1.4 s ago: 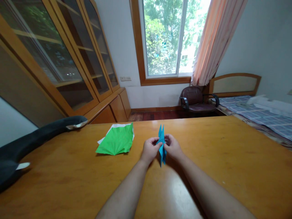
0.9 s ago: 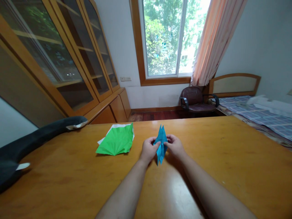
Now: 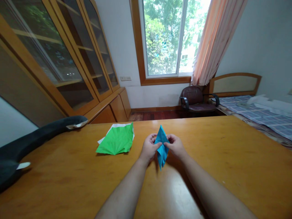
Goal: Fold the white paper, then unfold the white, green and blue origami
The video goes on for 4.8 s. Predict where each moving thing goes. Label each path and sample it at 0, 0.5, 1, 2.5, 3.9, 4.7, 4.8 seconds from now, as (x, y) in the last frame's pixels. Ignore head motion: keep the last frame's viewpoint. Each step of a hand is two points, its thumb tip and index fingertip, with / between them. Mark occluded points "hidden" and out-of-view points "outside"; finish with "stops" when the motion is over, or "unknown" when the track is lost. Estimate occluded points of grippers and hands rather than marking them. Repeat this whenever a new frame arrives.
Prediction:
left hand: (164, 143)/(158, 136) (163, 143)/(159, 141) (162, 143)/(155, 138) (161, 141)/(162, 140) (162, 142)/(163, 145) (163, 142)/(160, 136) (162, 142)/(162, 138)
right hand: (162, 143)/(167, 142) (163, 144)/(165, 137) (164, 140)/(166, 137) (168, 140)/(166, 134) (163, 145)/(161, 136) (164, 139)/(164, 134) (164, 140)/(164, 135)

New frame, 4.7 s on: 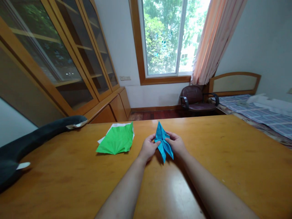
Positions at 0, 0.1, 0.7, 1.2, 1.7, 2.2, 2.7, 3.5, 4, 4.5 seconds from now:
blue origami paper: (163, 142) (163, 143) (162, 143) (162, 144) (164, 141) (163, 140) (159, 146) (160, 146) (162, 148) (163, 152)
left hand: (163, 142)/(160, 135) (163, 141)/(162, 137) (160, 140)/(161, 139) (158, 139)/(161, 139) (156, 138)/(158, 134) (155, 140)/(157, 137) (149, 138)/(151, 133) (151, 141)/(151, 142) (156, 141)/(157, 143) (163, 159)/(157, 149)
right hand: (164, 139)/(164, 133) (165, 139)/(164, 135) (165, 140)/(164, 136) (164, 141)/(161, 140) (166, 139)/(166, 138) (166, 141)/(166, 133) (169, 139)/(168, 141) (168, 139)/(171, 142) (172, 137)/(170, 135) (172, 150)/(170, 147)

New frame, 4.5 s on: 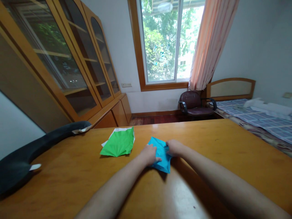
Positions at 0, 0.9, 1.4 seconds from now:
blue origami paper: (161, 154) (161, 149) (163, 143)
left hand: (161, 161)/(156, 152) (165, 154)/(156, 143) (148, 138)/(152, 135)
right hand: (169, 152)/(168, 150) (163, 145)/(162, 139) (172, 140)/(173, 136)

